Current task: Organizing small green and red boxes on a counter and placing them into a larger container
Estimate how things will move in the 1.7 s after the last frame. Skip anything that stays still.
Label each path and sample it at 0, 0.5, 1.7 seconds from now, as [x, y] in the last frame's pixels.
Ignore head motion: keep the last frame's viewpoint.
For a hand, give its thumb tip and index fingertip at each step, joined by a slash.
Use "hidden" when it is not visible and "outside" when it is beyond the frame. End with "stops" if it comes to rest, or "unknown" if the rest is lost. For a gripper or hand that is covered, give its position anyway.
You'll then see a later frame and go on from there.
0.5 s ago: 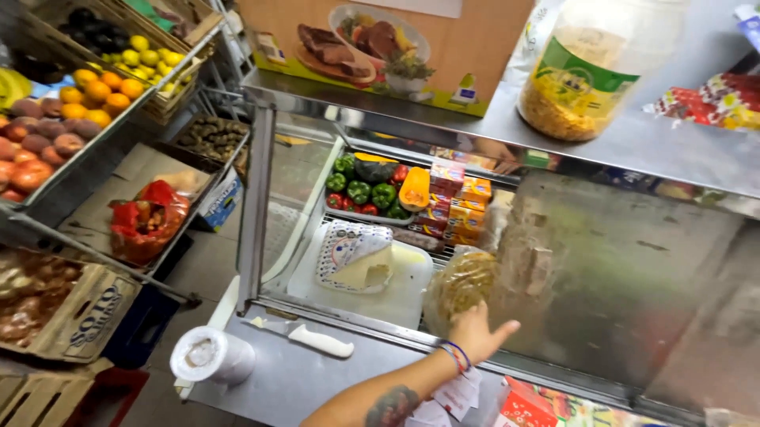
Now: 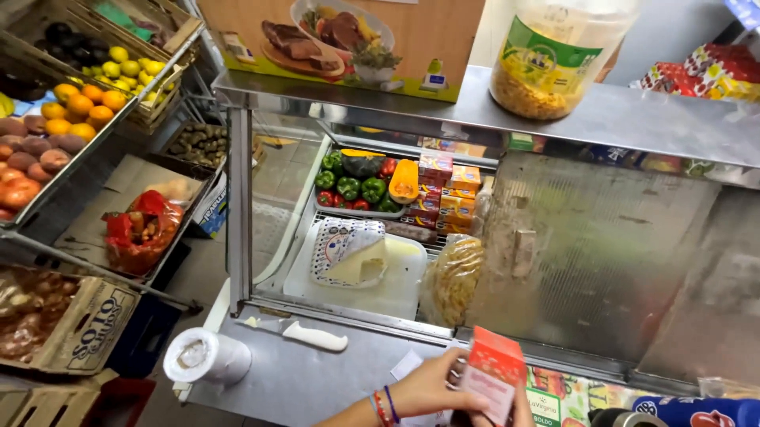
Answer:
red La Virginia tea box: [492, 377] [461, 344] [395, 350]
left hand: [484, 408]/[477, 365] [455, 344]/[445, 326] [399, 380]/[369, 336]
right hand: [468, 402]/[495, 367] [477, 419]/[479, 401] [455, 423]/[447, 412]

